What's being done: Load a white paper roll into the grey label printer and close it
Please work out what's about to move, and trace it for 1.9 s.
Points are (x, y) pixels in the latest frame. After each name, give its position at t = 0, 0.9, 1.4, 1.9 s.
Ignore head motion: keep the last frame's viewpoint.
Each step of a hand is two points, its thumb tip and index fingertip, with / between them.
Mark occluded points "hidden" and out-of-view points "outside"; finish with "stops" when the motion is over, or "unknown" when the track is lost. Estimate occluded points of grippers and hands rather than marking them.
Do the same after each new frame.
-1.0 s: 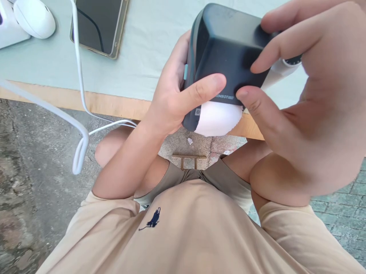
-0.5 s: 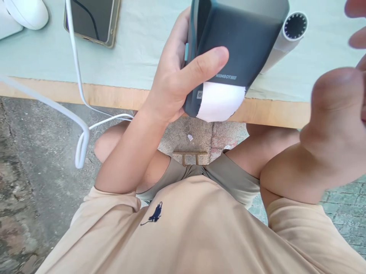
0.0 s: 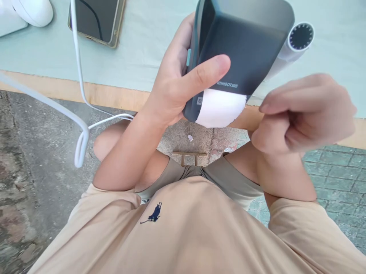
grey label printer: (234, 53) (239, 72) (235, 61) hidden
right hand: (272, 116)/(254, 119) (267, 95)/(256, 105) (266, 100)/(255, 105) (265, 97)/(253, 105)

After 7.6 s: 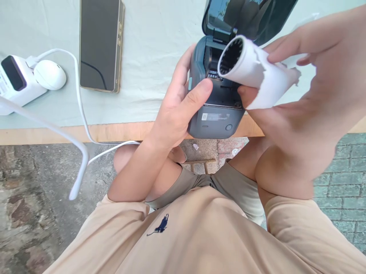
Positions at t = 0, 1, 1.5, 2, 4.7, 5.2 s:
grey label printer: (220, 88) (223, 86) (225, 81) (227, 85) (214, 85) (217, 85)
thin white paper roll with wide black core: (257, 70) (225, 94) (224, 115) (222, 125) (265, 72) (265, 72)
thick white paper roll with narrow core: hidden (307, 38) (307, 38) (307, 38) (307, 38) (277, 55)
left hand: (146, 74)/(194, 51) (214, 106)/(207, 41) (214, 115)/(199, 46) (225, 99)/(219, 65) (184, 65)/(199, 44) (185, 69)/(210, 43)

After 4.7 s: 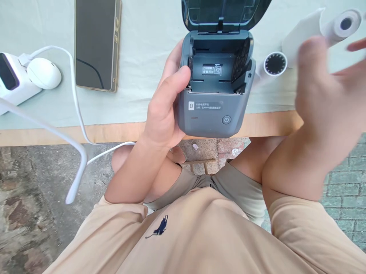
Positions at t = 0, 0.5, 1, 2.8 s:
grey label printer: (216, 84) (219, 84) (218, 87) (231, 84)
thick white paper roll with narrow core: (323, 34) (285, 52) (248, 70) (228, 126)
left hand: (184, 62)/(201, 40) (186, 67)/(212, 39) (210, 81)/(201, 35) (215, 103)/(201, 36)

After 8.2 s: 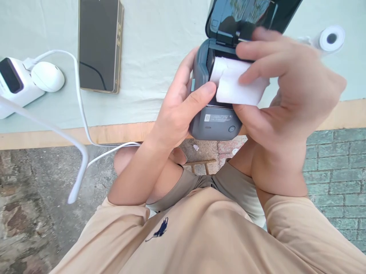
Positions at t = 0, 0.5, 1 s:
right hand: (241, 96)/(241, 81) (243, 97)/(246, 92) unknown

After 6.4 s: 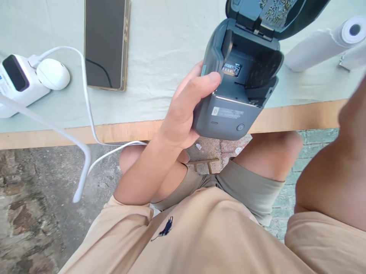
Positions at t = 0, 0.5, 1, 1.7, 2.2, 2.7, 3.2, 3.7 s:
grey label printer: (236, 80) (235, 82) (227, 85) (234, 81) (234, 80) (236, 78) (245, 73) (249, 72)
left hand: (220, 65)/(242, 52) (218, 68)/(229, 66) (223, 68)/(226, 66) (222, 72)/(222, 60) (240, 82)/(223, 61) (239, 102)/(215, 25) (240, 85)/(209, 19) (272, 105)/(217, 16)

